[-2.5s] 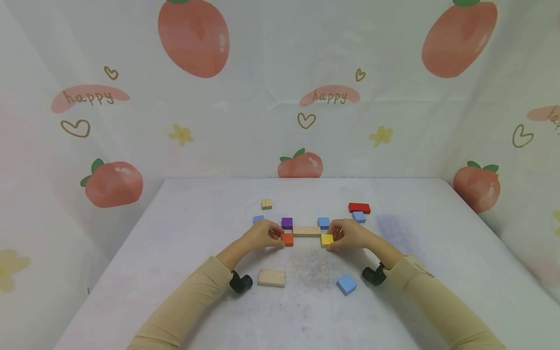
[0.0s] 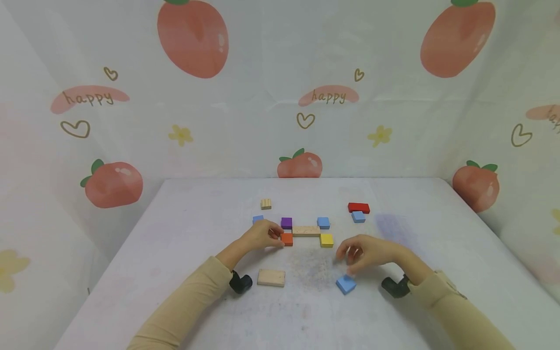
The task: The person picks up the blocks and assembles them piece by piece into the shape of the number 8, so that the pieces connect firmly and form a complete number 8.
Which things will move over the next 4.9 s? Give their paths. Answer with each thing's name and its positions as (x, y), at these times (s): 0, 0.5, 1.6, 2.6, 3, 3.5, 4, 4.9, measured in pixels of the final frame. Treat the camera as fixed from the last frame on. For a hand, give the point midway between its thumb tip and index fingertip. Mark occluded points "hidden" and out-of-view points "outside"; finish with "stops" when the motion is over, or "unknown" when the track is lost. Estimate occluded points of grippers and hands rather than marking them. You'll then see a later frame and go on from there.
light blue square block: (346, 284) (345, 283) (333, 267) (330, 252) stops
right hand: (341, 268) (345, 281) (336, 270) (332, 256) stops

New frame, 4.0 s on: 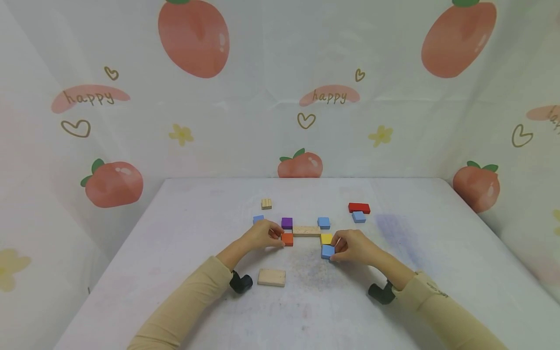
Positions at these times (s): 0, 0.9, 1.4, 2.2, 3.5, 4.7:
left hand: (281, 241) (281, 242) (281, 241) (282, 241) (267, 225) (253, 223)
right hand: (330, 256) (332, 256) (333, 246) (329, 242) stops

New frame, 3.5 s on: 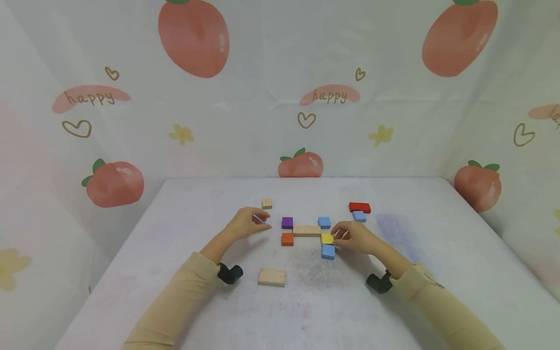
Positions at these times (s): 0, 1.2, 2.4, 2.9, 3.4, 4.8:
light blue square block: (258, 220) (260, 221) (275, 231) (283, 241) (287, 247) (290, 251)
left hand: (267, 224) (253, 222) (269, 235) (277, 245) (282, 250) (285, 256)

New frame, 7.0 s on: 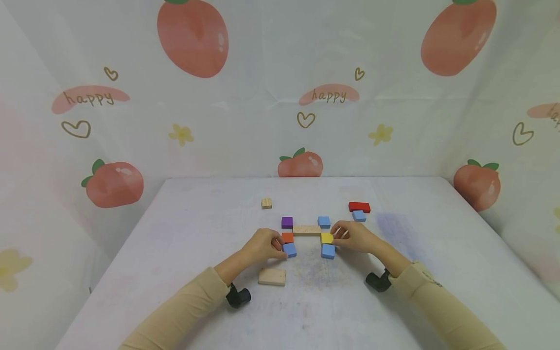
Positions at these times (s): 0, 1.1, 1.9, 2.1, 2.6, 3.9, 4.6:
wide plain wooden block: (272, 277) (272, 277) (272, 277) (272, 277) (272, 276) (295, 267) (309, 260)
right hand: (331, 242) (332, 240) (295, 267) (285, 278) (279, 282) (304, 271) (318, 263)

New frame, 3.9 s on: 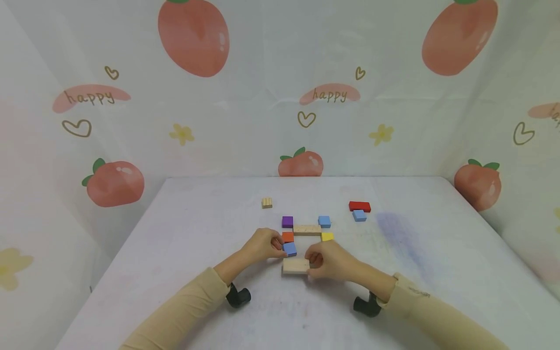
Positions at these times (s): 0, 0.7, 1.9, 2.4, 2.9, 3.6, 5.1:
wide plain wooden block: (296, 266) (309, 260) stops
right hand: (304, 270) (318, 262) (318, 262) (318, 262) (317, 262) (322, 255) (330, 254)

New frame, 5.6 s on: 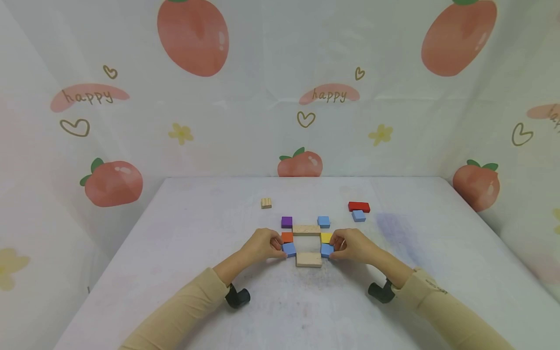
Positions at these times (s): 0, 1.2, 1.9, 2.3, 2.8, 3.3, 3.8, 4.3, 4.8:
left hand: (282, 254) (278, 240) stops
right hand: (330, 255) (332, 243) (330, 240) (334, 234) (359, 210) (363, 213) (360, 217) stops

